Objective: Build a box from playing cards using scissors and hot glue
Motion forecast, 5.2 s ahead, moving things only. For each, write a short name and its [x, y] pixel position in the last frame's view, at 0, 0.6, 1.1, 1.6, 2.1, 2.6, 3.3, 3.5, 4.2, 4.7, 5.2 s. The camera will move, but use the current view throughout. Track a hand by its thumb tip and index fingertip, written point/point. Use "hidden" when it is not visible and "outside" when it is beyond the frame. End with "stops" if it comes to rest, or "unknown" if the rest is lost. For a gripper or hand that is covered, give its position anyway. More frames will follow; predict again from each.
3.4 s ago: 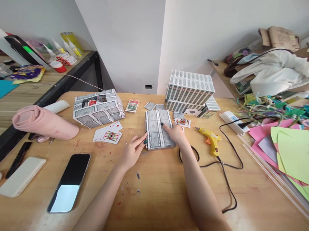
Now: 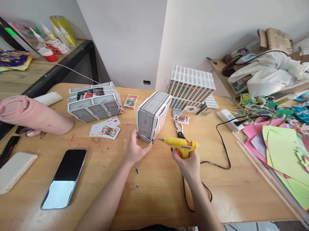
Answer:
small playing-card box: [154, 116] [154, 115] [154, 115] [155, 115] [155, 114] [156, 115] [152, 115] [151, 114] [147, 113] [144, 114] [145, 115]
yellow hot glue gun: [182, 145] [177, 146] [178, 146] [179, 146] [178, 146] [179, 146] [179, 145] [178, 145] [177, 144] [174, 145] [172, 145]
left hand: [153, 142]/[143, 129] [153, 142]/[143, 128] [154, 143]/[144, 128] [155, 143]/[144, 129] [155, 143]/[145, 129] [155, 144]/[146, 129] [156, 143]/[145, 129] [157, 143]/[145, 130] [152, 140]/[144, 131] [150, 141]/[145, 132] [147, 137]/[143, 130]
right hand: [172, 149]/[177, 150] [171, 152]/[172, 157] [172, 153]/[173, 157] [174, 153]/[173, 155] [173, 154]/[171, 155] [173, 154]/[170, 152] [170, 148]/[175, 155] [170, 150]/[172, 154] [171, 152]/[167, 150] [169, 153]/[164, 150] [167, 153]/[163, 151]

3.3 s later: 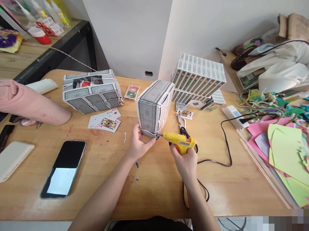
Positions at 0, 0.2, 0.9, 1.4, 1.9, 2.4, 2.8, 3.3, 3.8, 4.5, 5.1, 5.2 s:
small playing-card box: [155, 108] [154, 107] [149, 106] [146, 106] [147, 108] [148, 109] [150, 110] [150, 111] [149, 112] [151, 113] stops
yellow hot glue gun: [182, 141] [181, 141] [180, 140] [176, 140] [174, 140] [173, 137] [176, 141] [174, 141] [173, 140] [175, 142] stops
left hand: [158, 138]/[147, 123] [159, 138]/[146, 124] [154, 135]/[146, 125] [152, 135]/[146, 126] [149, 132]/[145, 124] [151, 132]/[145, 125] [150, 133]/[145, 124] [149, 132]/[143, 125] stops
right hand: [172, 144]/[176, 151] [172, 145]/[174, 149] [173, 148]/[169, 145] [170, 148]/[166, 145] [169, 148]/[165, 145] [169, 145]/[166, 144] [167, 142]/[170, 145] [172, 146]/[171, 143] [172, 146]/[170, 144] [170, 144]/[172, 144] [175, 149]/[175, 140] [175, 149]/[175, 141]

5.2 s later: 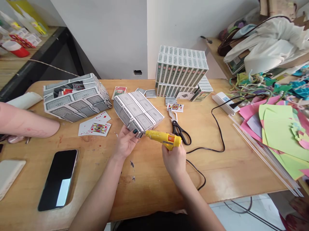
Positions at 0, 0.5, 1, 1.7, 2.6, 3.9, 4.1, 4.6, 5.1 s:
yellow hot glue gun: [167, 139] [168, 139] [171, 142] [175, 144] [175, 144] [205, 126] [208, 124] [205, 125] [205, 125]
right hand: [167, 144]/[165, 136] [168, 144]/[167, 135] [165, 143]/[168, 137] [171, 146]/[172, 137] [171, 146]/[171, 138] unknown

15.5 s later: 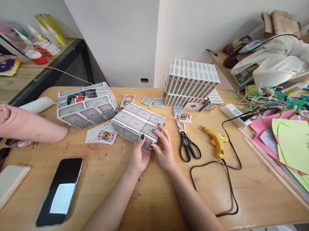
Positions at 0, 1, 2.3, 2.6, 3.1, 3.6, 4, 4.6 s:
small playing-card box: [138, 124] [138, 125] [138, 125] [137, 126] [138, 125] [134, 127] [141, 116] [145, 127]
left hand: [145, 135]/[145, 129] [146, 136]/[147, 129] [147, 137]/[148, 129] [148, 137]/[149, 132] [147, 136]/[148, 132] [138, 132]/[137, 126] [146, 116]/[148, 123] [149, 124]/[144, 135]
right hand: [152, 145]/[153, 132] [157, 141]/[153, 133] [156, 141]/[154, 135] [152, 142]/[154, 136] [154, 141]/[154, 135] [162, 141]/[155, 138] [155, 135]/[151, 123] [154, 146]/[151, 133]

